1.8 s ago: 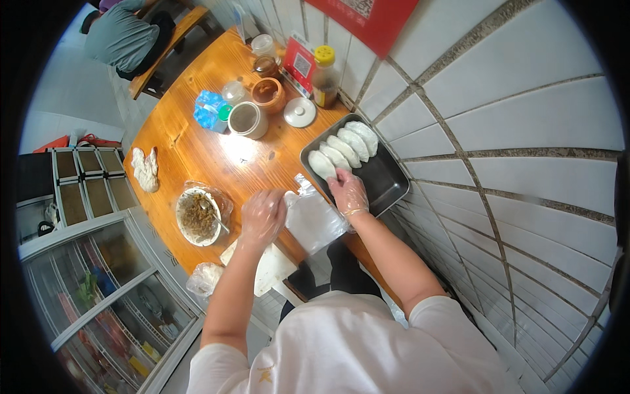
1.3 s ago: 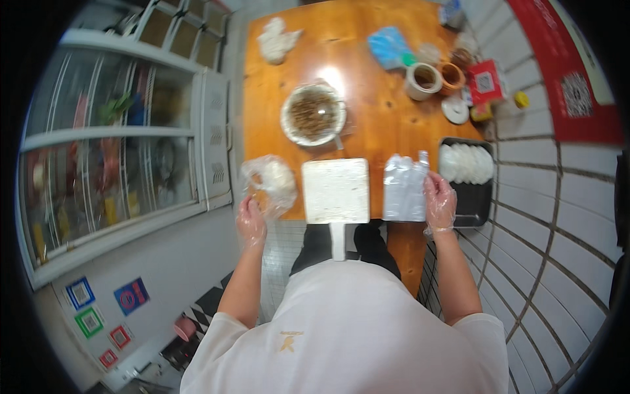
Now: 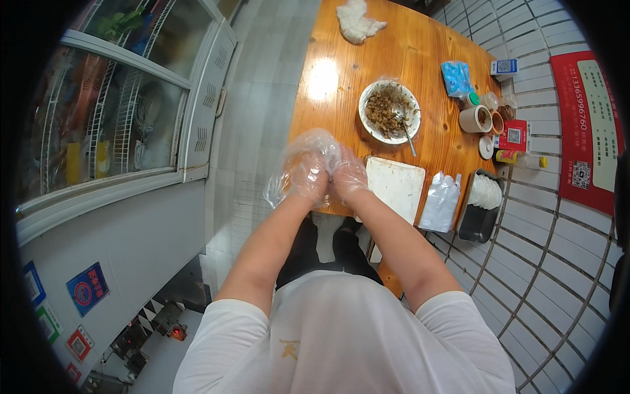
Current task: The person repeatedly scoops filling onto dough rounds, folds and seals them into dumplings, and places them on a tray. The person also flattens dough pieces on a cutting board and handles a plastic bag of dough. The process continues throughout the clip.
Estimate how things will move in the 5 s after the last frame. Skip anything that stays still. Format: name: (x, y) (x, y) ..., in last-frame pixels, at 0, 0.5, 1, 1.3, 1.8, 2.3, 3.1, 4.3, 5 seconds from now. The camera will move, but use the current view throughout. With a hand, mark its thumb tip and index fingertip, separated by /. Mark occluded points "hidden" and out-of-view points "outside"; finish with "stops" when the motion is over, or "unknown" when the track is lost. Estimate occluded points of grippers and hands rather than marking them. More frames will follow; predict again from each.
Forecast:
small white dough piece: hidden (282, 176) (375, 219) (415, 288) (444, 344) outside outside (387, 345) (424, 301)
left hand: (326, 165)/(317, 157) (291, 182)/(285, 173) (367, 242)/(380, 184) (407, 254)/(428, 226) (470, 341)/(484, 319) outside outside (362, 248)/(357, 238) (377, 156)/(371, 146)
right hand: (331, 178)/(336, 150) (332, 177)/(342, 144) (406, 213)/(372, 194) (450, 270)/(449, 245) (430, 365)/(440, 350) outside (420, 392)/(426, 389) (397, 346)/(395, 338) (439, 304)/(440, 290)

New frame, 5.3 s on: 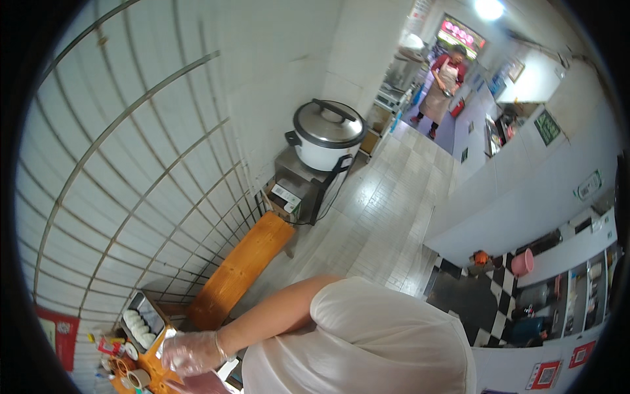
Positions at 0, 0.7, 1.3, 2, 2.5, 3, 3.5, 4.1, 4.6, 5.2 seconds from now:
white hinged dough press: (211, 390) (211, 390) (211, 390) outside (208, 391) (224, 379) (230, 377) (230, 376) (224, 377) outside
left hand: (169, 380)/(172, 356) (190, 320)/(192, 287) outside/(253, 388) (210, 375)/(207, 374) (245, 373)/(236, 374) (232, 368)/(217, 359) (235, 366)/(225, 358) (235, 365)/(226, 359) (231, 366)/(224, 361) outside
right hand: (163, 364)/(152, 344) (220, 339)/(194, 327) (235, 357)/(217, 346) outside (223, 381)/(207, 371) (248, 366)/(236, 353) (252, 364)/(240, 352) (252, 364)/(241, 352) (246, 363)/(237, 352) (211, 391)/(193, 383)

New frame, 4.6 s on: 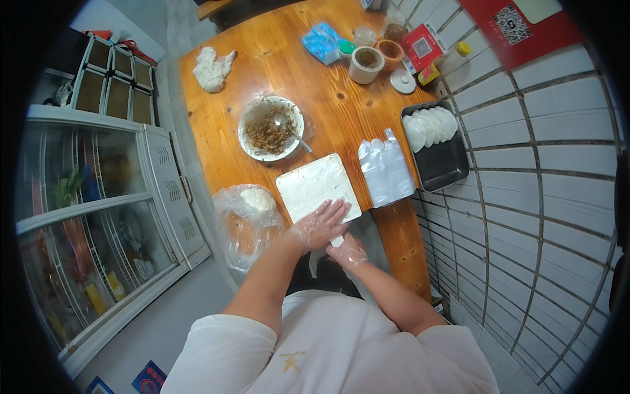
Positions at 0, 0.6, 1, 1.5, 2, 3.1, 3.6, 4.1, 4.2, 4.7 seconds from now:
white hinged dough press: (318, 193) (314, 185) (294, 174) (292, 170) (320, 195) (311, 197) (312, 199) (313, 195) (314, 193) (318, 188)
left hand: (335, 232)/(344, 223) (290, 207)/(289, 198) (305, 176)/(301, 168) (318, 183)/(315, 181) (308, 260)/(316, 247) (329, 236)/(338, 226) (330, 237)/(340, 228) (332, 234)/(342, 225) (332, 233)/(342, 222) (321, 229)/(342, 208)
right hand: (328, 246)/(342, 232) (331, 237)/(348, 201) (297, 168)/(322, 157) (298, 156)/(317, 149) (334, 263)/(351, 231) (320, 249)/(333, 236) (323, 251)/(333, 239) (322, 247)/(334, 235) (323, 246)/(336, 232) (332, 233)/(326, 233)

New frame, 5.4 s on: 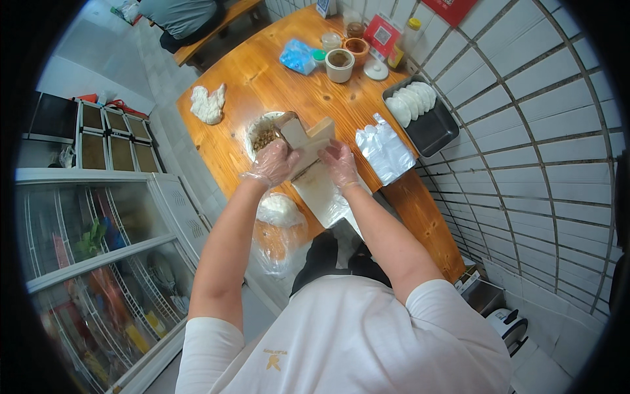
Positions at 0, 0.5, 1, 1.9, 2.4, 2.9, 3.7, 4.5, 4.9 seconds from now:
small white dough piece: (313, 151) (360, 190) (381, 210) (246, 227) (249, 220) (263, 188) (258, 177) (262, 151) (262, 168)
white hinged dough press: (307, 150) (322, 161) (324, 190) stops
metal spoon: (294, 138) (294, 138) (294, 138) (294, 138) (297, 129) (293, 144) (300, 133) (274, 148) (292, 126)
left hand: (302, 152)/(289, 157) (318, 169)/(309, 157) (328, 211)/(369, 202) (232, 218)/(250, 208) (221, 217)/(243, 200) (241, 181)/(258, 169) (239, 171)/(251, 159) (243, 144)/(252, 132) (245, 157)/(255, 148)
right hand: (318, 152)/(326, 145) (375, 189)/(372, 191) (426, 202)/(408, 203) (258, 260)/(257, 245) (309, 122)/(312, 127) (302, 143)/(296, 142) (310, 120)/(306, 130) (285, 154)/(282, 150) (302, 121)/(305, 126)

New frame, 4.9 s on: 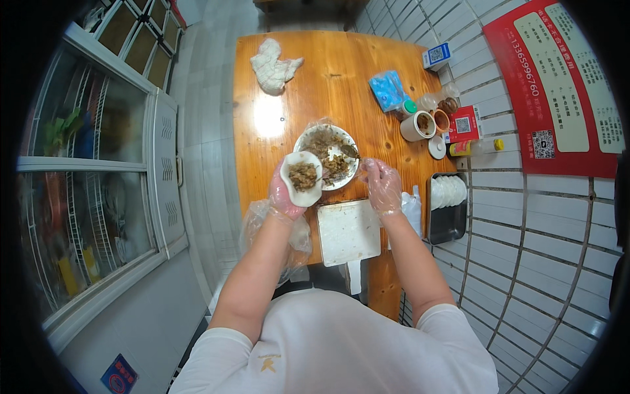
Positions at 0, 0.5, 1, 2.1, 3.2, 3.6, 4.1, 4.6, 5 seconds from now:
small white dough piece: (302, 178) (286, 183) (313, 164) (313, 175) (292, 187) (297, 184) (272, 193) (264, 240) (335, 337)
metal spoon: (355, 158) (352, 161) (361, 163) (349, 185) stops
left hand: (291, 156)/(307, 154) (274, 163)/(291, 162) (300, 141)/(319, 133) (298, 146)/(319, 144) (271, 158)/(298, 148) (267, 157)/(296, 147) (246, 160)/(274, 154) (235, 200)/(277, 195) (294, 298)/(357, 305)
right hand: (369, 161)/(364, 164) (367, 157)/(359, 161) (394, 169)/(373, 166) (399, 163)/(345, 163) (294, 199)/(304, 190) (314, 170)/(319, 160) (316, 232)/(299, 231) (286, 282)/(283, 284) (377, 354)/(374, 335)

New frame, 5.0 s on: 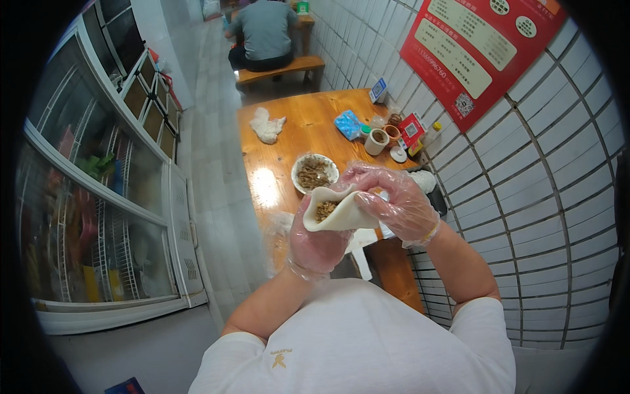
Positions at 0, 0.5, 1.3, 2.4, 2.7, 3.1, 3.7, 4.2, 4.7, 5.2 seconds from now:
small white dough piece: (333, 211) (428, 234) (415, 237) (415, 239) (416, 249) (402, 247) (412, 249) (411, 238) (387, 256) (404, 236)
left hand: (302, 193)/(339, 184) (412, 218)/(431, 209) (417, 234)/(419, 210) (419, 243)/(419, 213) (414, 250)/(419, 227) (415, 261)/(411, 211) (412, 241)/(412, 238) (411, 219)/(403, 217) (393, 223)/(380, 236) (392, 220)/(386, 232)
right hand: (359, 199)/(354, 194) (439, 244)/(443, 229) (436, 227)/(426, 226) (429, 233)/(431, 225) (417, 242)/(419, 235) (412, 239)/(411, 229) (428, 234)/(414, 236) (418, 239)/(411, 213) (393, 258)/(394, 224) (415, 237)/(403, 218)

